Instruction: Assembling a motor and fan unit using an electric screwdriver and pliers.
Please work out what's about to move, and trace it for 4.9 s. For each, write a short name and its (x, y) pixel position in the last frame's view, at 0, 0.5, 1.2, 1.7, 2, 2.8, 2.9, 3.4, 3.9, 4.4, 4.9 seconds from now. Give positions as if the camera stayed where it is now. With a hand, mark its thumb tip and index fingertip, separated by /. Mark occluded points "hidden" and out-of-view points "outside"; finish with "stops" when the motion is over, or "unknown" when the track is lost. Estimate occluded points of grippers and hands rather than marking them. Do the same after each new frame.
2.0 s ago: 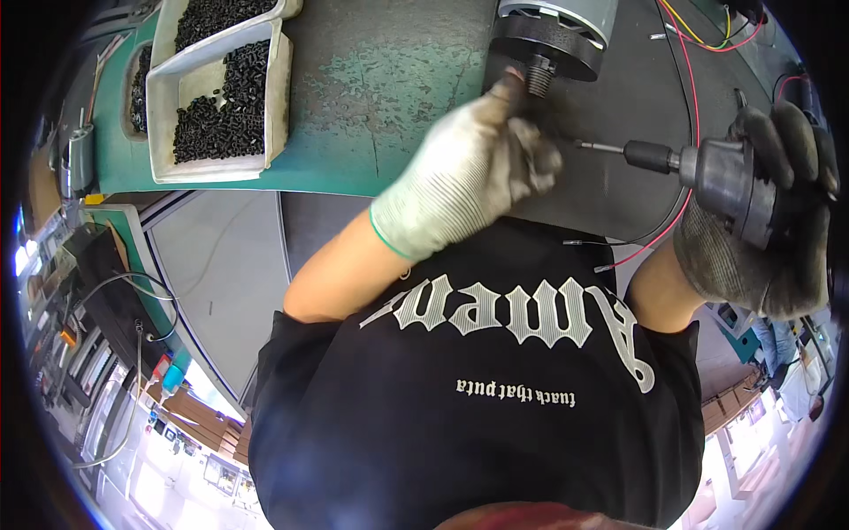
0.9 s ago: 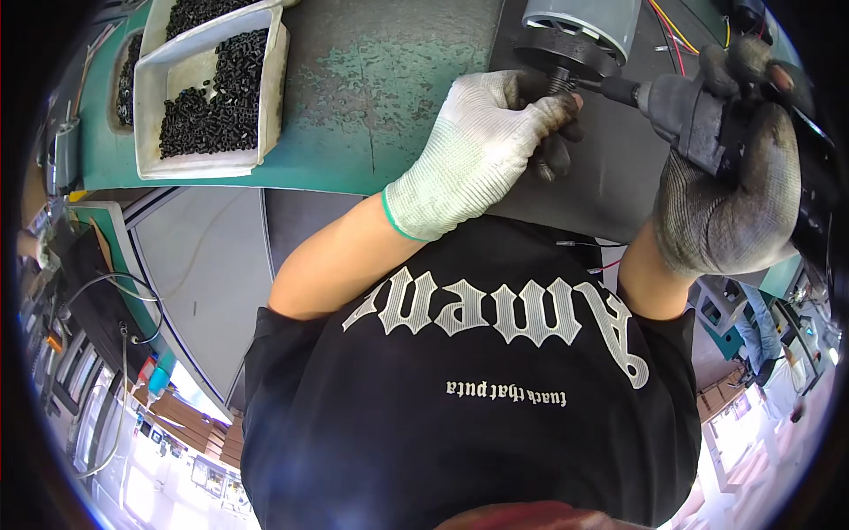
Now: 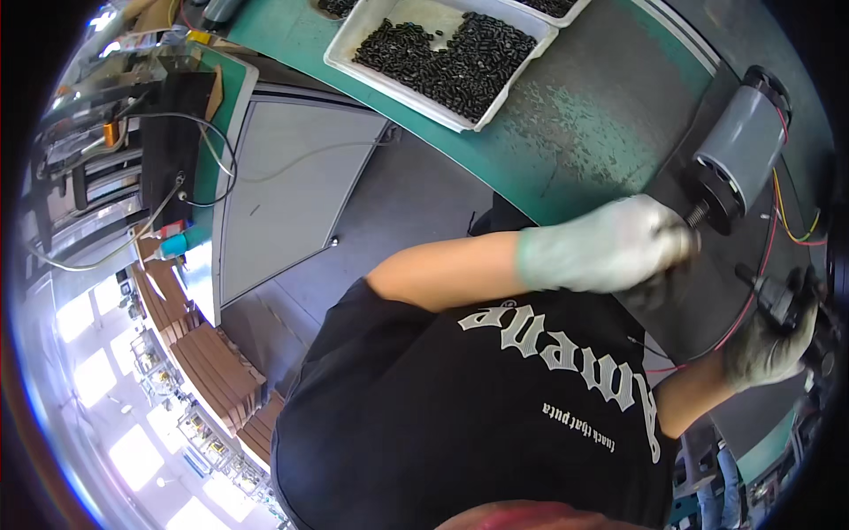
electric screwdriver: (783, 305) (807, 321) (791, 370) (787, 298) (778, 284) hidden hidden hidden hidden hidden hidden
blue-handled pliers: hidden hidden (791, 318) (791, 318) (791, 318) (791, 318) (791, 318) (791, 318) (795, 303) (787, 289) (796, 300)
grey motor with black fan: (740, 143) (740, 143) (740, 143) (722, 162) (723, 156) (735, 140) stops
left hand: (678, 220)/(672, 237) (420, 31)/(419, 17) (704, 223)/(720, 240) (674, 199)/(687, 212) (680, 197)/(687, 220) (619, 187)/(612, 177) (462, 31)/(458, 23) outside outside outside outside
right hand: (806, 314)/(814, 289) (788, 339)/(799, 321) unknown

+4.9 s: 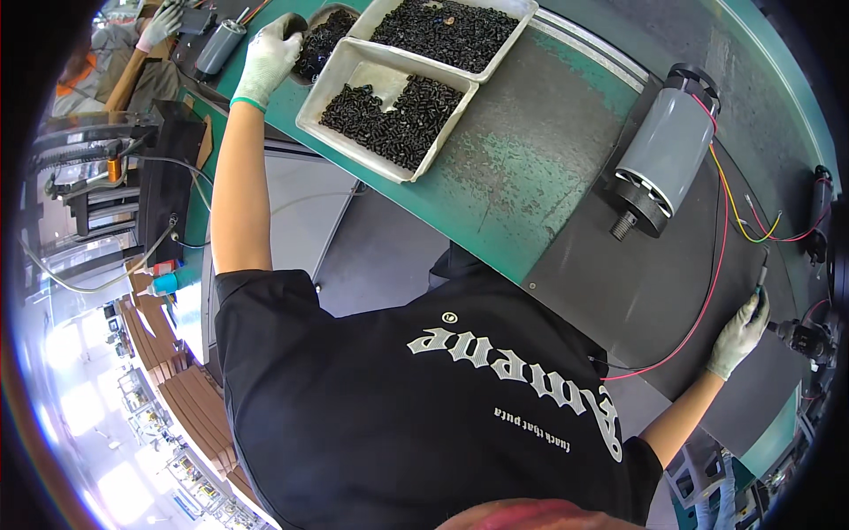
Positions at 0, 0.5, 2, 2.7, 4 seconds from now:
blue-handled pliers: (759, 289) (740, 274) (812, 332) (796, 255) hidden
grey motor with black fan: (666, 148) (666, 148) (701, 208) (654, 263) (801, 137)
left hand: (299, 32)/(300, 20) (689, 183)/(685, 132) (712, 320)/(785, 151) (662, 365)/(734, 259) (515, 220)/(510, 207)
right hand: (754, 296)/(761, 287) (727, 279)/(766, 229) (793, 354)/(822, 269) (783, 241)/(804, 213) outside

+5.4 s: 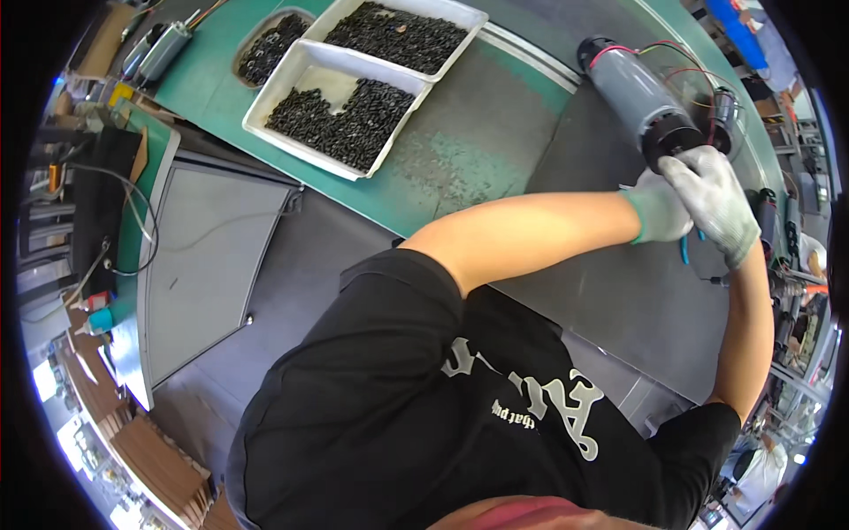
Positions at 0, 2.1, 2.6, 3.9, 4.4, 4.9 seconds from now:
electric screwdriver: hidden (750, 256) (739, 258) (679, 238) (671, 230) (704, 257)
grey motor with black fan: (639, 98) (633, 148) (633, 148) (611, 174) (612, 170) (612, 165)
left hand: (682, 205)/(694, 189) (624, 184)/(637, 188) (623, 179)/(628, 199) (594, 226)/(592, 227) (595, 220)/(589, 225) (542, 210)/(532, 202)
right hand: (671, 180)/(662, 159) (805, 300)/(823, 263) (777, 293)/(788, 260) (693, 246)/(698, 217) (673, 227)/(686, 200) (725, 256)/(726, 237)

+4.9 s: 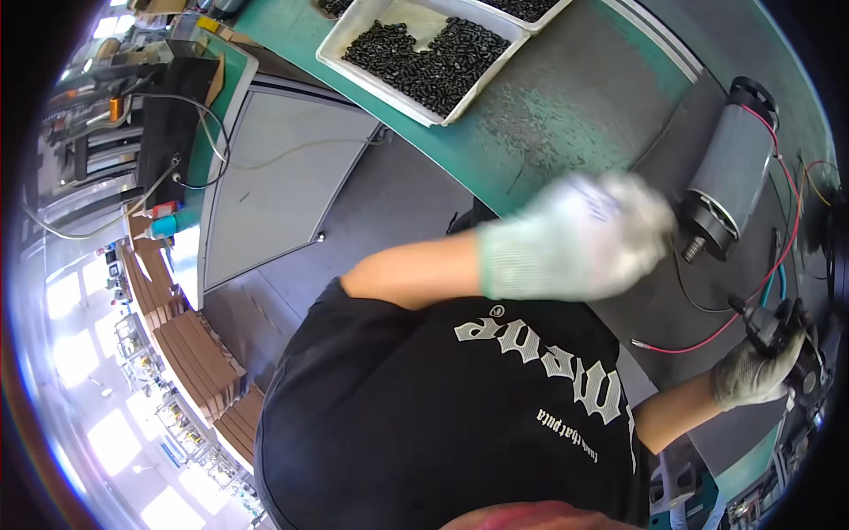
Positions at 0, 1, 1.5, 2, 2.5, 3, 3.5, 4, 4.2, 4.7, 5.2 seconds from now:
electric screwdriver: (776, 334) hidden hidden (756, 380) (766, 317) (766, 306) (797, 387) (815, 374) stops
grey motor with black fan: (730, 166) (730, 166) (730, 166) (730, 166) (721, 206) (717, 201) (713, 182) (728, 167) stops
left hand: (638, 215)/(631, 201) (715, 262)/(680, 285) (717, 292)/(695, 303) (699, 284)/(661, 318) (686, 226)/(699, 244) (694, 234)/(698, 258) (687, 247)/(666, 233) (634, 221)/(622, 198) outside outside outside

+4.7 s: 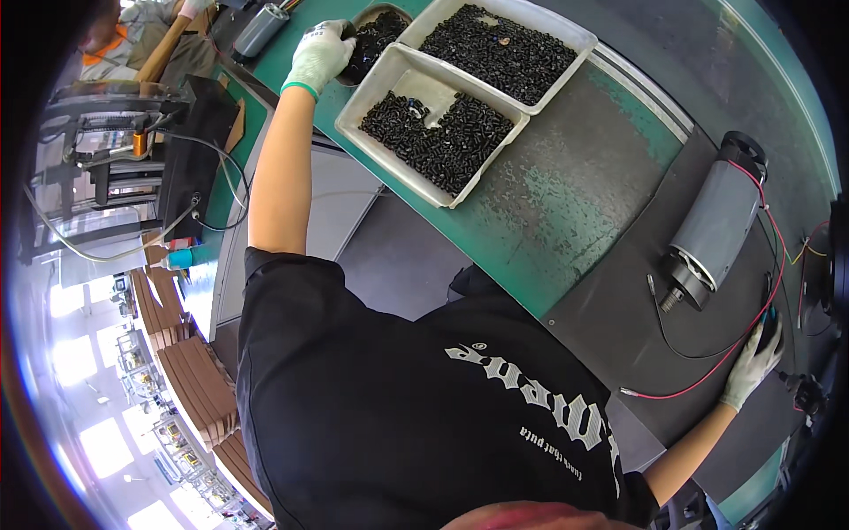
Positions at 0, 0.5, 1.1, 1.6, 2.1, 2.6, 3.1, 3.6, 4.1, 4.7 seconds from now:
blue-handled pliers: (769, 315) (768, 319) (770, 395) (746, 415) (797, 317) (794, 256) hidden (808, 342) (791, 335) (773, 329)
grey motor with black fan: (716, 220) (716, 220) (716, 220) (716, 220) (716, 220) (720, 233) (762, 371) (722, 387) (744, 365) (821, 194)
left hand: (354, 39)/(346, 33) (351, 34)/(346, 30) (684, 250)/(670, 250) (726, 385)/(735, 370) (781, 194)/(766, 180) (783, 197)/(740, 139) (717, 434)/(797, 359) (672, 454)/(746, 399) (683, 485)/(755, 405) (286, 90)/(275, 90)
right hand: (761, 327)/(782, 316) (761, 325)/(781, 314) (751, 371)/(792, 326) (741, 369)/(782, 323) (787, 276)/(807, 249) (779, 244)/(773, 226) (775, 444)/(814, 370) (802, 314)/(825, 295) (649, 347)/(686, 306) unknown

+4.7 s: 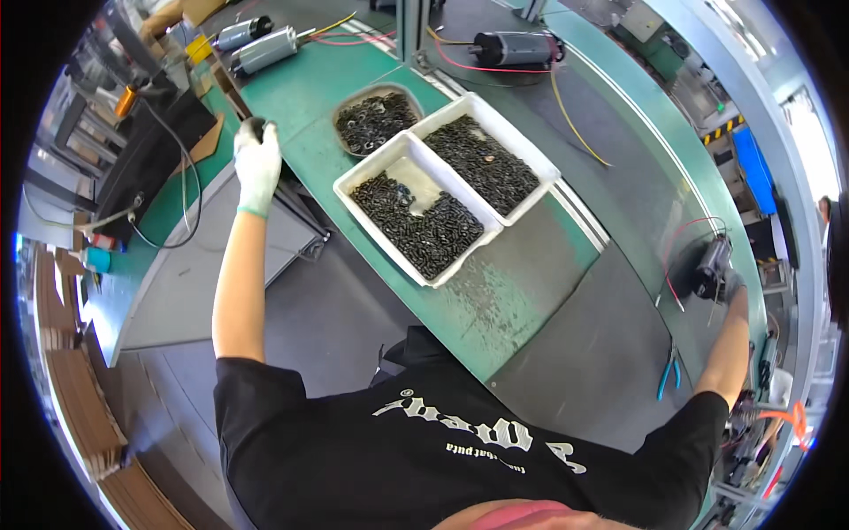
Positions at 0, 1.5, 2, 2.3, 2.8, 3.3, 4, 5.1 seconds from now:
electric screwdriver: (746, 417) (746, 417) (746, 417) (746, 417) (746, 417) (716, 398) (689, 409) (651, 386)
grey motor with black fan: (711, 265) (712, 305) stops
grey motor with black fan: (515, 49) (649, 248) (650, 279) (630, 300) (615, 304) (615, 304) (615, 304) (601, 323)
left hand: (267, 130)/(254, 124) (295, 105)/(289, 95) (585, 467)/(605, 444) (549, 297)/(547, 282) (443, 125)/(448, 103) (466, 133)/(467, 114) (624, 359)/(628, 362) (581, 369)/(577, 367)
right hand: (722, 245)/(713, 248) (656, 311)/(666, 317) (636, 340)/(646, 354) (587, 356)/(594, 369) (678, 417)/(676, 405) (715, 395)/(722, 382) (712, 434)/(725, 402) (688, 397)/(691, 368)

